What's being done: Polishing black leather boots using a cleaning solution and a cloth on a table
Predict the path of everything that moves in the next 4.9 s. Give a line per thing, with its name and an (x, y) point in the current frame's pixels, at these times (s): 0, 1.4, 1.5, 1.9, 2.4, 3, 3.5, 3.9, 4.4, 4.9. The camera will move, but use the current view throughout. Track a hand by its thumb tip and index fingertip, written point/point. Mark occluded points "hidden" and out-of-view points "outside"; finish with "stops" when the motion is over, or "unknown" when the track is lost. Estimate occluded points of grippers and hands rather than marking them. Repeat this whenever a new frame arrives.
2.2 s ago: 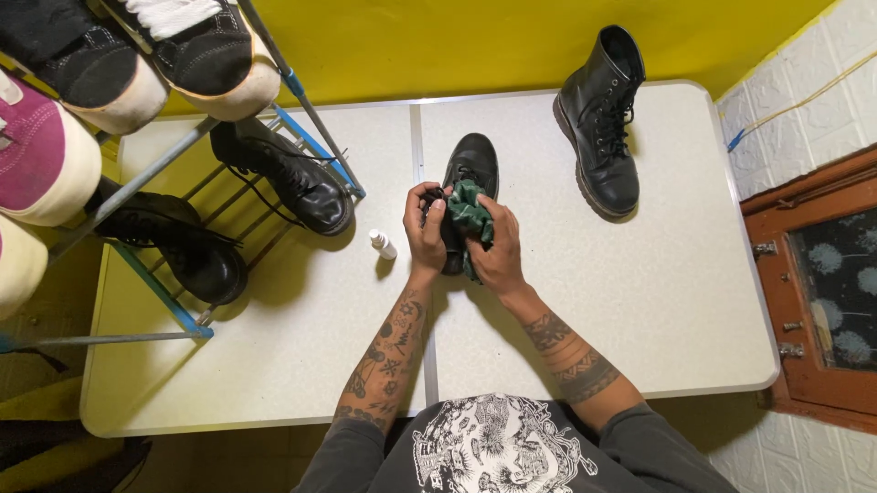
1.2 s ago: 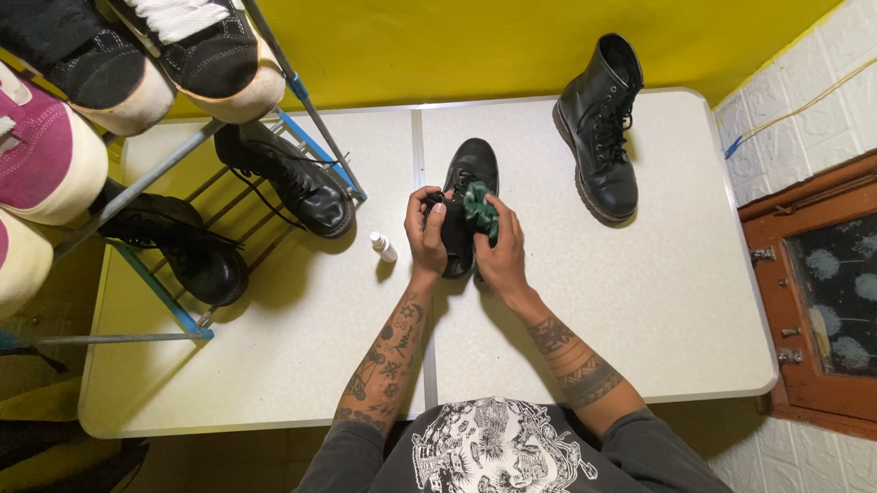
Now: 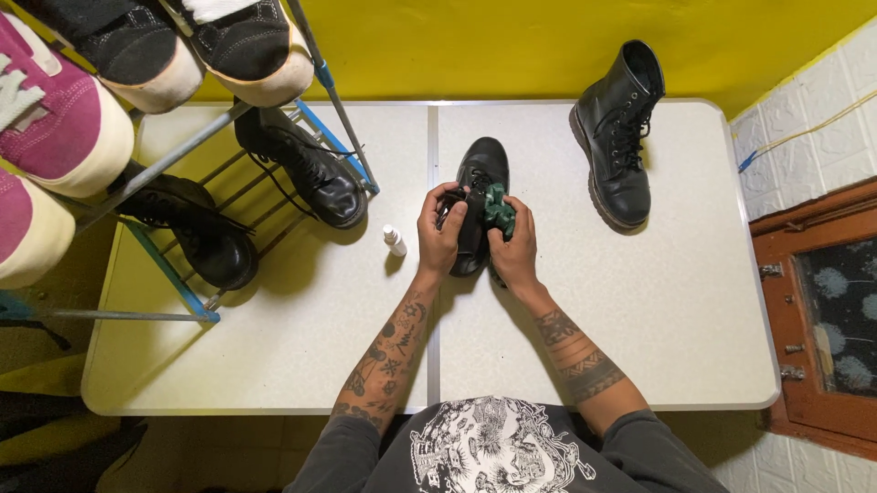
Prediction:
right hand: (499, 231)/(505, 195) (503, 232)/(508, 198) (504, 233)/(510, 197) (497, 232)/(503, 201) (488, 232)/(498, 213) (484, 232)/(494, 213) (495, 235)/(500, 208) (502, 238)/(506, 209) (484, 237)/(492, 215) (495, 235)/(498, 203)

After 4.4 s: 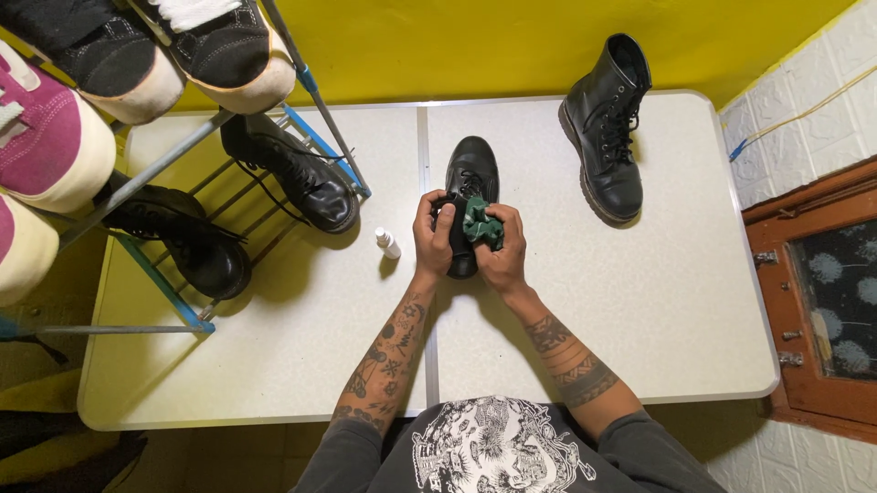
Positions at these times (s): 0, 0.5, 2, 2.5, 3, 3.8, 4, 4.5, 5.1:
green checked cloth: (481, 223) (484, 215) (489, 223) (478, 223) (468, 233) (467, 236) (490, 225) (466, 235) (461, 249)
right hand: (478, 235)/(486, 213) (489, 233)/(491, 200) (490, 234)/(492, 213) (477, 241)/(490, 205) (485, 247)/(469, 226) (485, 253)/(466, 230) (502, 242)/(488, 217) (481, 255)/(461, 230) (473, 262)/(458, 244)

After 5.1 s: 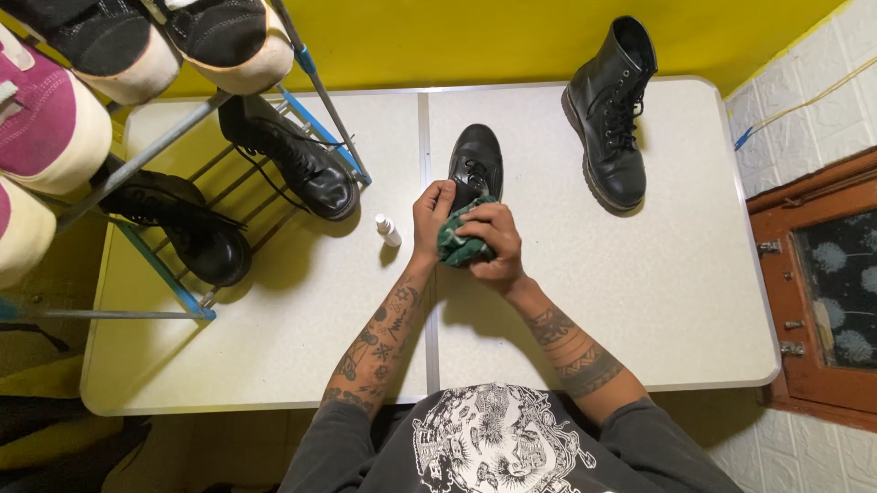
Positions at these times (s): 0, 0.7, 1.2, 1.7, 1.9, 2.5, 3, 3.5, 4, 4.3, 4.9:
black leather boot: (471, 189) (468, 191) (468, 185) (469, 186) (468, 185) (471, 213) (471, 213) (497, 215) (490, 214) (505, 190) (505, 186)
green checked cloth: (463, 236) (479, 153) (457, 118) (464, 136) (489, 148) (508, 158) (425, 131) (452, 159) (450, 165) (455, 159) (447, 164)
left hand: (448, 181)/(460, 192) (487, 219)/(464, 188) (482, 218)/(475, 204) (481, 213)/(467, 197) (492, 214)/(457, 192) (490, 174)/(474, 137) (433, 143)/(400, 107) (447, 173)/(441, 132) (469, 175)/(436, 153) (464, 175)/(442, 159) (443, 178)/(436, 152)
right hand: (475, 249)/(460, 230) (481, 165)/(481, 139) (464, 128)/(458, 104) (484, 144)/(466, 123) (491, 158)/(493, 134) (496, 136)/(527, 112) (479, 178)/(498, 145) (523, 187)/(520, 183) (492, 214)/(502, 223) (515, 173)/(536, 167) (539, 152)/(552, 164)

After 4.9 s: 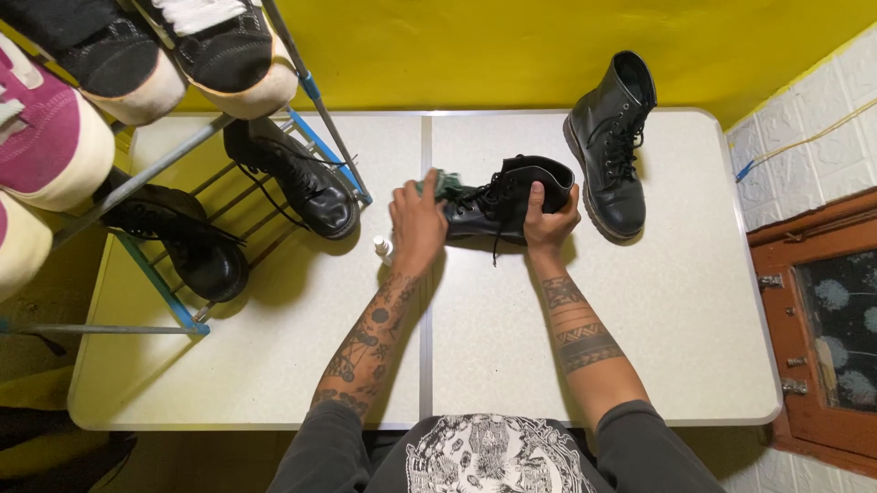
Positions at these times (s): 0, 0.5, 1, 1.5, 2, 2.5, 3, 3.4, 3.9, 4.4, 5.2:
green checked cloth: (445, 186) (444, 195) (446, 177) (443, 203) (445, 185) (447, 189) (443, 206) (448, 181) (446, 203) (436, 174) (474, 191)
left hand: (441, 201)/(435, 174) (447, 221)/(443, 187) (452, 188)/(438, 167) (446, 230)/(439, 198) (447, 207)/(439, 181) (445, 209)/(440, 191) (447, 235)/(441, 205) (447, 198)/(441, 177) (447, 228)/(439, 200) (435, 191)/(425, 168) (478, 211)/(459, 179)
right hand: (536, 179)/(549, 190) (537, 177)/(551, 191) (543, 159)/(544, 183) (529, 162)/(539, 186) (527, 165)/(537, 188) (536, 157)/(541, 187) (532, 159)/(541, 190) (546, 163)/(543, 193) (534, 166)/(540, 191) (539, 167)/(544, 194) (532, 169)/(529, 187)

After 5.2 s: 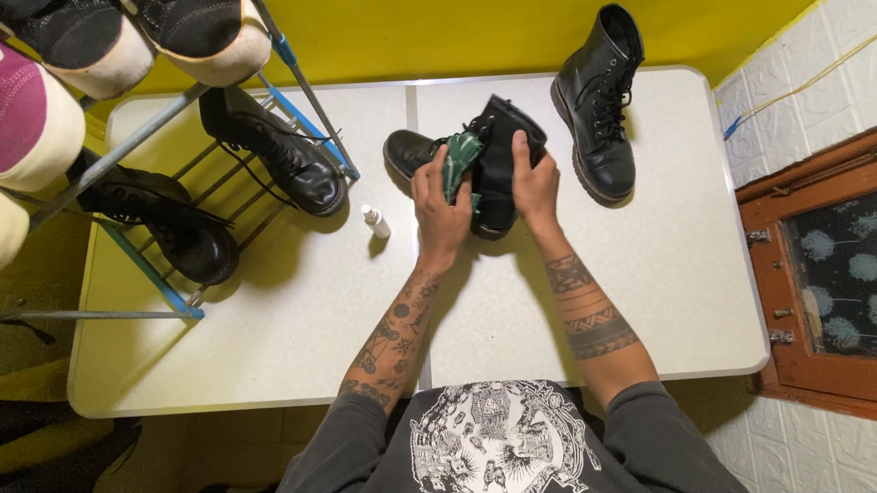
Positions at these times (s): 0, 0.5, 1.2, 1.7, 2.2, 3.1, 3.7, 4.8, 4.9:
black leather boot: (480, 168) (477, 172) (472, 174) (469, 170) (460, 168) (460, 163) (461, 160) (463, 169) (462, 170)
green checked cloth: (460, 159) (469, 157) (461, 158) (454, 167) (434, 150) (427, 142) (444, 174) (439, 129) (435, 120)
left hand: (466, 179)/(444, 146) (472, 182)/(464, 142) (458, 193)/(453, 149) (464, 188)/(443, 159) (445, 158)/(424, 142) (438, 142)/(420, 140) (454, 171)/(436, 162) (453, 137)/(434, 123) (450, 131)/(430, 118)
right hand: (519, 133)/(516, 153) (486, 155)/(496, 167) (508, 147)/(501, 163) (482, 158)/(496, 149) (470, 159)/(479, 144) (475, 158)/(479, 139) (479, 158)/(479, 140) (476, 164)/(481, 139) (474, 165)/(479, 141)

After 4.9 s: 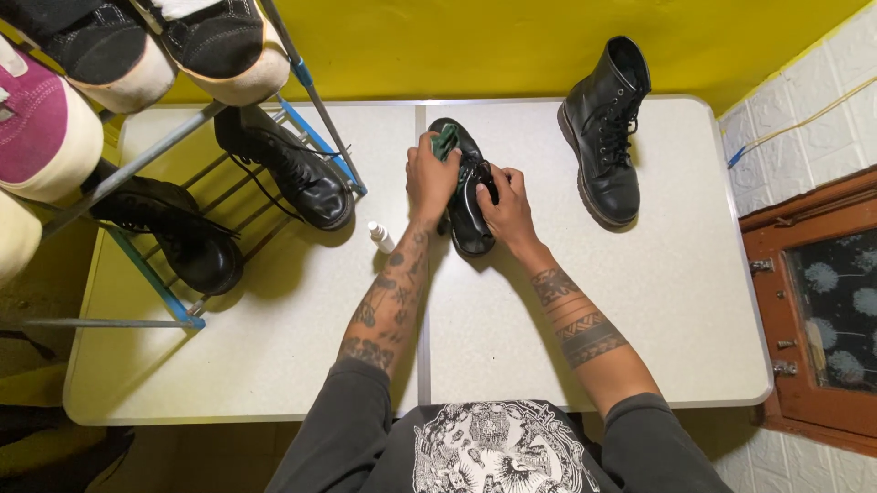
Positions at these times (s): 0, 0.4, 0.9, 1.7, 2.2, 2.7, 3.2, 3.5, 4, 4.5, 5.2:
black leather boot: (469, 190) (476, 191) (504, 194) (505, 182) (504, 193) (503, 194) (507, 202) (510, 190) (508, 191) stops
green checked cloth: (444, 141) (443, 140) (471, 145) (441, 126) (450, 149) (451, 149) (441, 153) (454, 158) (497, 177) (487, 164) (498, 159)
left hand: (458, 152)/(439, 138) (455, 154)/(435, 140) (474, 161)/(455, 133) (443, 145)/(434, 121) (448, 168)/(444, 143) (449, 169)/(441, 142) (440, 172)/(428, 144) (456, 187)/(441, 152) (489, 208)/(492, 164) (480, 193)/(478, 150) (488, 184)/(491, 145)
right hand: (481, 186)/(486, 162) (480, 210)/(536, 187) (528, 198)/(554, 152) (523, 181)/(537, 184) (518, 183)/(528, 188) (523, 183)/(532, 189) (529, 184)/(537, 193) (542, 163)/(546, 172) (548, 178)/(538, 184) (537, 163)/(535, 174) (542, 182)/(568, 136)

